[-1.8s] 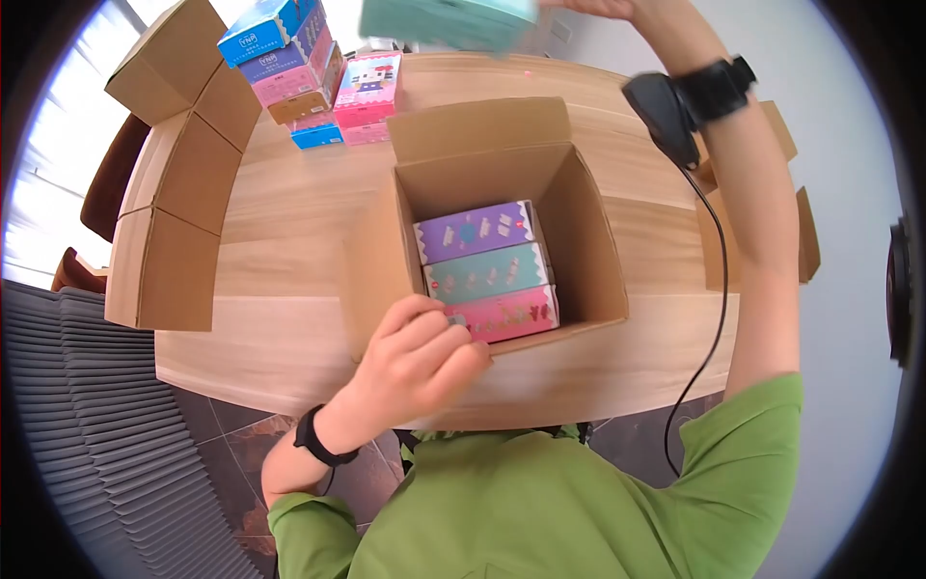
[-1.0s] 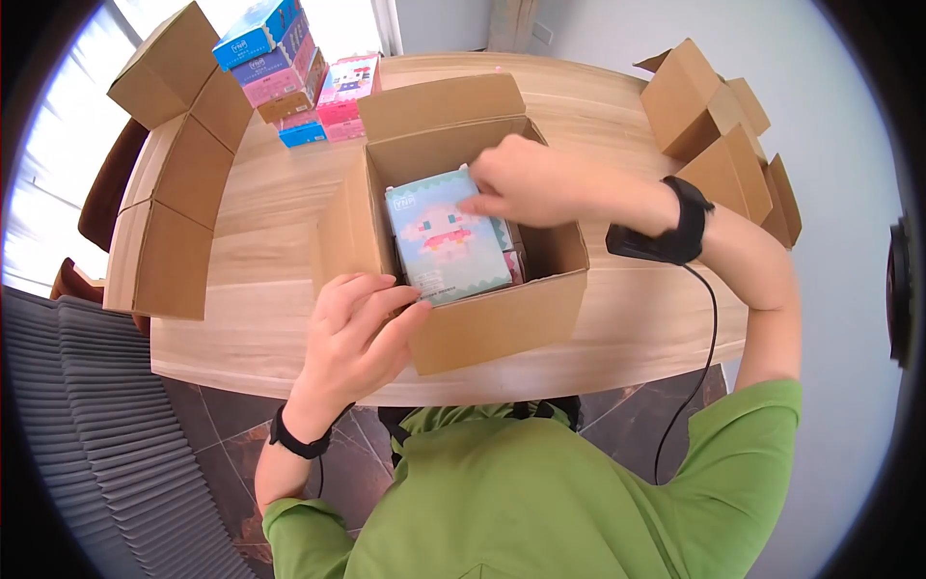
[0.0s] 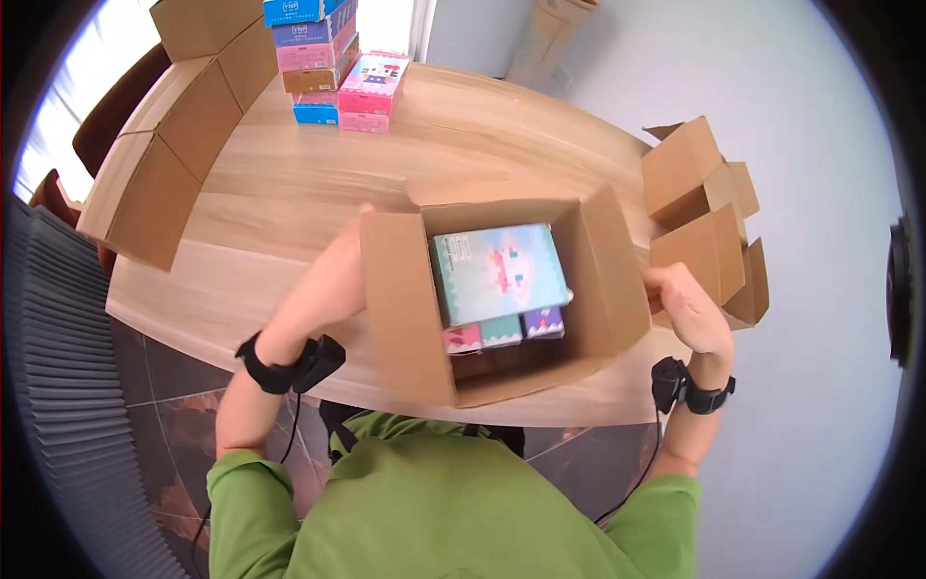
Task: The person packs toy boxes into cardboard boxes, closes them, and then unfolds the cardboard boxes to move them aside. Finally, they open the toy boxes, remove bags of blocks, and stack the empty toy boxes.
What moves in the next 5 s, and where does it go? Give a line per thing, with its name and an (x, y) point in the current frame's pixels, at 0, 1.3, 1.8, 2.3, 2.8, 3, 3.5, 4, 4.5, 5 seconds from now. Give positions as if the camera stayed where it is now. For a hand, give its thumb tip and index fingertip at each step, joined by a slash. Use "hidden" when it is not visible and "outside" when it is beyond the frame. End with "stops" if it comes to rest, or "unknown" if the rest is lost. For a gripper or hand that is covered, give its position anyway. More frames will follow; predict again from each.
brown cardboard box: (503, 297) (533, 287) (528, 297) (457, 266) (96, 57) (132, 53) (153, 48) (151, 58) stops
brown cardboard box: (712, 263) (712, 263) (712, 263) (712, 263) (712, 263) (712, 263) (712, 263) (712, 263) (712, 263) (762, 312)
left hand: (401, 260)/(401, 224) (497, 236)/(519, 216) (424, 390)/(506, 283) (397, 385)/(399, 282) (99, 132)/(74, 112) (126, 106)/(74, 89) (166, 122)/(122, 86) (344, 183)/(323, 91) (486, 259)/(510, 215) (535, 252)/(550, 205)
right hand: (635, 290)/(621, 278) (555, 363)/(553, 287) (557, 397)/(558, 321) (505, 366)/(499, 331) (158, 44)/outside (169, 32)/outside (177, 76)/(185, 34) (417, 182)/(385, 88) (773, 281)/(787, 275) (821, 315)/(810, 304)

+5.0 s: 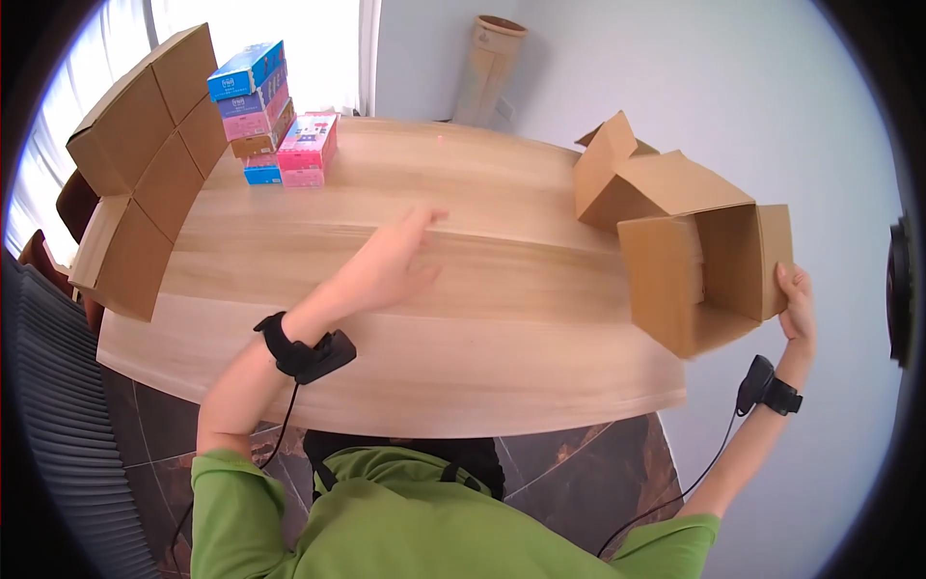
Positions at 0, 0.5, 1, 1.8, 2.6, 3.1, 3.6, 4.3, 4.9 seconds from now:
brown cardboard box: (702, 275) (450, 306) (352, 270) (349, 276) (349, 276) (349, 276) (340, 275) (349, 266) (357, 259)
pink Hello Kitty toy box: (308, 140) (308, 140) (308, 140) (370, 44) (281, 154) (288, 159) (343, 304) (337, 309) (337, 309)
light pink bear toy box: (304, 175) (304, 175) (304, 175) (304, 175) (304, 175) (304, 175) (304, 175) (304, 175) (310, 153)
left hand: (437, 264)/(445, 219) (364, 379)/(407, 326) (319, 350)/(302, 340) (283, 256)/(279, 205) (253, 190)/(249, 160) (247, 206)/(247, 170) (278, 343)/(285, 306) unknown
right hand: (779, 263)/(765, 257) (529, 204)/(561, 211) (349, 116)/(364, 118) (392, 18)/(387, 19) (323, 71)/(298, 86) (300, 101)/(296, 83) (300, 279)/(326, 261) unknown

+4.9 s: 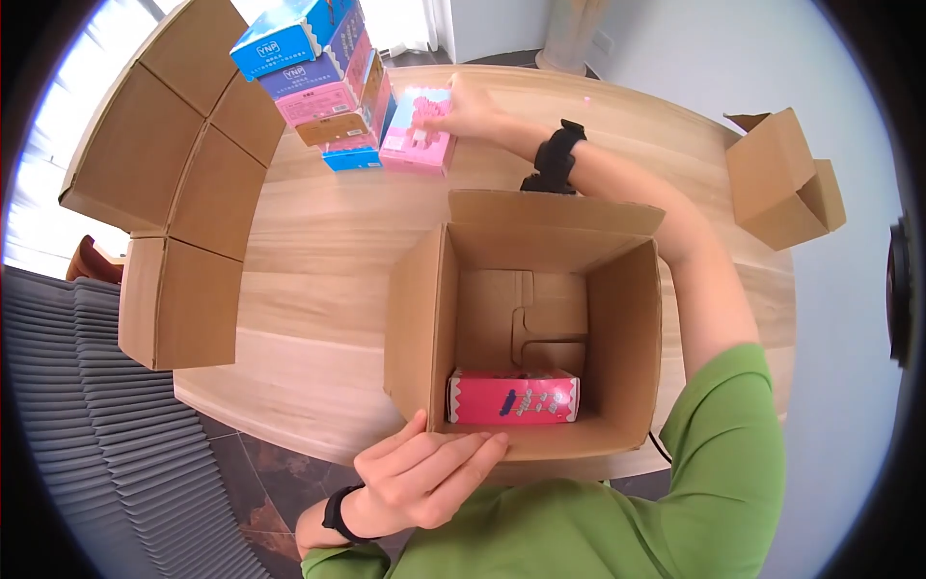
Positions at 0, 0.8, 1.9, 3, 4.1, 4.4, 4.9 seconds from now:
light pink bear toy box: (420, 127) (595, 337) (513, 356) stops
bright blue toy box: (289, 33) (289, 33) (289, 33) (497, 125) (524, 291) stops
purple toy box: (311, 68) (311, 68) (311, 68) (311, 68) (311, 68) (311, 68) (313, 43)
left hand: (472, 450)/(495, 432) (492, 445)/(497, 441) (472, 447)/(499, 439) (490, 444)/(498, 440) (488, 442)/(496, 434) (478, 444)/(496, 432) (477, 449)/(497, 437)
right hand: (415, 127)/(447, 92) (589, 250)/(603, 174) outside (516, 56)/(521, 73) (563, 299)/(530, 287) (287, 47)/outside (318, 59)/outside

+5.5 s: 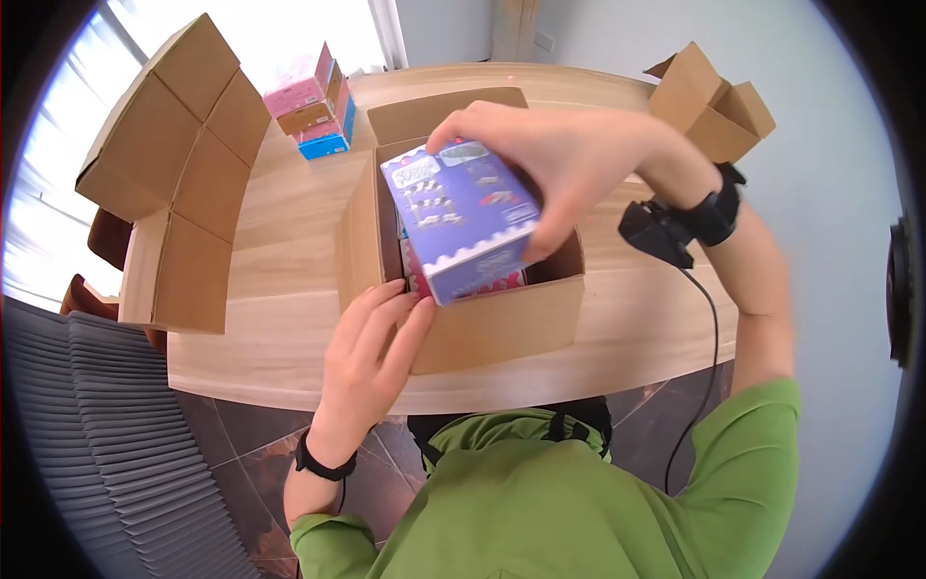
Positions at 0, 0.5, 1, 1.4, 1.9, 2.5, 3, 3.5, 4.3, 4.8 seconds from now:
brown cardboard box: (470, 246) (468, 216) (471, 235) (500, 208) (533, 239) (551, 239) (537, 251) (534, 261) (86, 263) (110, 247)
left hand: (410, 329)/(426, 303) (395, 317)/(406, 299) (375, 239)/(349, 228) (445, 175)/(356, 113) (467, 177)/(471, 128) (476, 195)/(500, 157) (478, 232)/(515, 179) (452, 322)/(447, 187) (33, 318)/(45, 287) (85, 373)/(79, 369)
right hand: (523, 243)/(443, 149) (489, 65)/(488, 47) (555, 192)/(532, 140) (587, 211)/(576, 153) (618, 265)/(578, 152) (588, 184)/(570, 118) (597, 314)/(550, 254) (614, 324)/(611, 233) (103, 241)/(71, 200) (303, 198)/(246, 177)

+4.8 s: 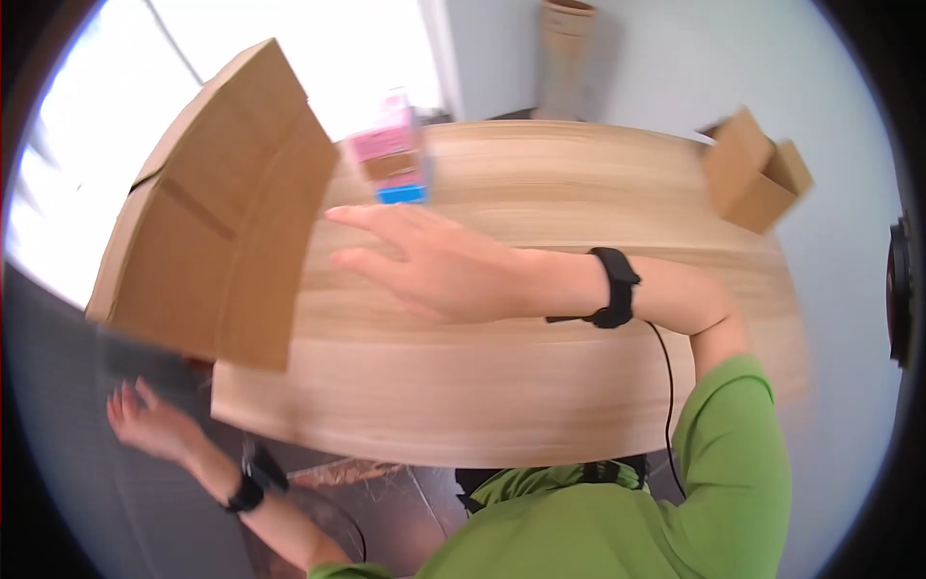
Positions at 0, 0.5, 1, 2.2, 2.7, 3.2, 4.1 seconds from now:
brown cardboard box: (755, 174) (749, 174) (707, 201) (501, 295) (516, 297) (522, 297) (532, 297)
light pink bear toy box: (383, 127) (383, 127) (383, 127) (383, 127) (380, 121) (418, 182) (511, 340)
left hand: (124, 395)/(115, 386) (413, 360)/(418, 354) (666, 259)/(697, 200) (483, 407)/(470, 386) (481, 403)/(474, 385) unknown
right hand: (406, 263)/(351, 237) (769, 184)/(771, 169) (746, 301)/(751, 312) (358, 114)/(402, 82) (373, 105)/(403, 101) unknown

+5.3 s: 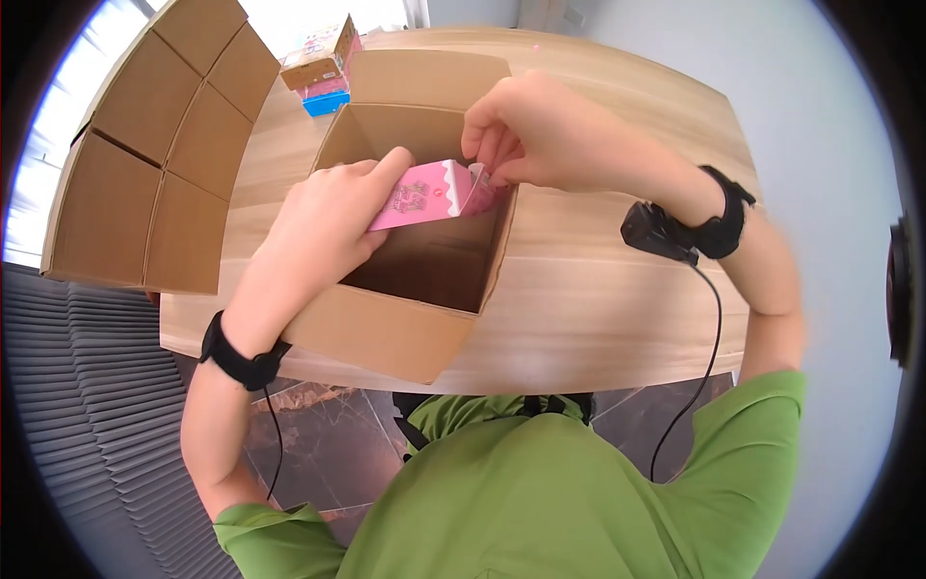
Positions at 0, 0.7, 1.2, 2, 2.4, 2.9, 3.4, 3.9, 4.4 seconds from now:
light pink bear toy box: (420, 195) (386, 157) (368, 173) (364, 200) (371, 200) (367, 149) (369, 156) (370, 156) (366, 228)
left hand: (376, 219)/(396, 173) (316, 179)/(329, 128) (346, 177)/(329, 129) (364, 177)/(350, 128) (354, 161)/(346, 119) (344, 151)/(326, 112) (346, 154)/(331, 114) (344, 151)/(332, 116) (307, 239)/(338, 188)
right hand: (503, 172)/(487, 154) (493, 136)/(488, 111) (504, 195)/(455, 119) (477, 222)/(440, 243) (418, 188)/(387, 149) (422, 183)/(424, 95) (403, 199)/(402, 125) (393, 198)/(402, 115) (458, 224)/(452, 168)

